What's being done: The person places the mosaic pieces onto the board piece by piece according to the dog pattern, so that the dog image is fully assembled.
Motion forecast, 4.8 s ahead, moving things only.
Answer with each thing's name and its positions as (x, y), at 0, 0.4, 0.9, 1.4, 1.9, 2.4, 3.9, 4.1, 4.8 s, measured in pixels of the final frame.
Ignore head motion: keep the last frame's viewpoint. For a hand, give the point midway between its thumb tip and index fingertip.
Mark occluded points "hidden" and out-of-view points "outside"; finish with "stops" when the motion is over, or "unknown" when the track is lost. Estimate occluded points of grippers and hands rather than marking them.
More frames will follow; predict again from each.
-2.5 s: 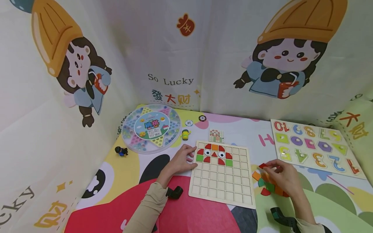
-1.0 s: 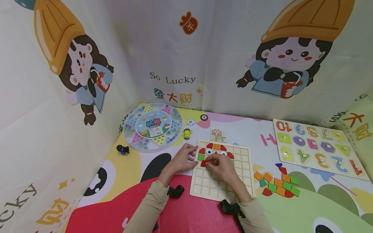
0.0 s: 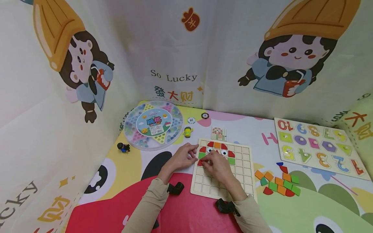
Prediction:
right hand: (201, 165) (199, 165) (215, 161) (230, 162) (206, 163) (204, 163) (238, 162) (240, 163) (252, 163)

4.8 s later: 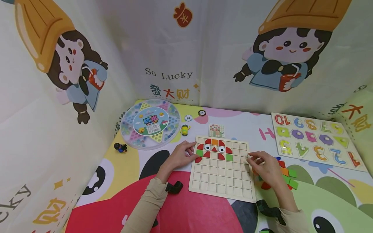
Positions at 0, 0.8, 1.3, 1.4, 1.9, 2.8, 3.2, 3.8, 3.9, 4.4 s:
red quarter-circle mosaic piece: (265, 186) (265, 186) (265, 187) (265, 187) (244, 167) (206, 161) stops
right hand: (250, 159) (273, 180) (265, 190) (266, 191) (246, 169) (207, 161) (206, 162) (205, 164) (205, 164) (205, 161)

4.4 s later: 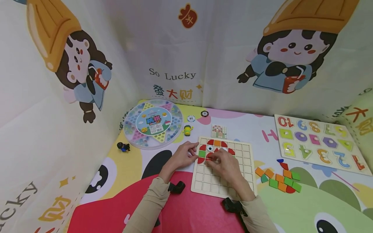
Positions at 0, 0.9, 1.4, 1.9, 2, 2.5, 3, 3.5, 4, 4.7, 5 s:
orange square mosaic piece: (259, 172) (259, 172) (259, 173) (260, 169) (260, 165) (222, 161) (216, 163) stops
right hand: (208, 162) (263, 176) (262, 177) (262, 172) (261, 169) (223, 165) (216, 167) (216, 168) (217, 166) (264, 161) (283, 168)

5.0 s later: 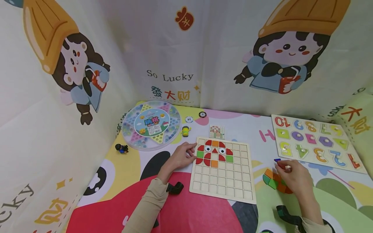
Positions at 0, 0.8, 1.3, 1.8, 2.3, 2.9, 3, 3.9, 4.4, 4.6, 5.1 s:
red quarter-circle mosaic piece: (281, 166) (283, 164) (259, 158) (229, 161) (222, 164) stops
right hand: (280, 168) (286, 167) (262, 160) (232, 165) (223, 170) (221, 170) (221, 169) (270, 171) (293, 180) (299, 183) (294, 195)

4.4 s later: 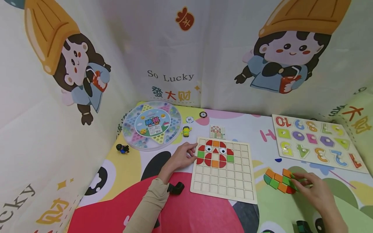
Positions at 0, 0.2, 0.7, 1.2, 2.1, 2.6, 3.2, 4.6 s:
red quarter-circle mosaic piece: (290, 190) (290, 190) (290, 190) (289, 190) (283, 192) (282, 186) (244, 166) (231, 165)
right hand: (294, 180) (300, 183) (296, 195) (294, 195) (288, 195) (287, 191) (245, 169) (231, 168)

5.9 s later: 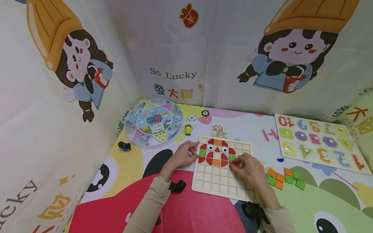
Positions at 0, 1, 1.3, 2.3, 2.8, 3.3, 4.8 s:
green square mosaic piece: (270, 181) (270, 181) (270, 181) (270, 181) (270, 181) (270, 180) (217, 171)
right hand: (233, 167) (244, 163) (261, 165) (284, 181) (284, 181) (271, 184) (217, 172)

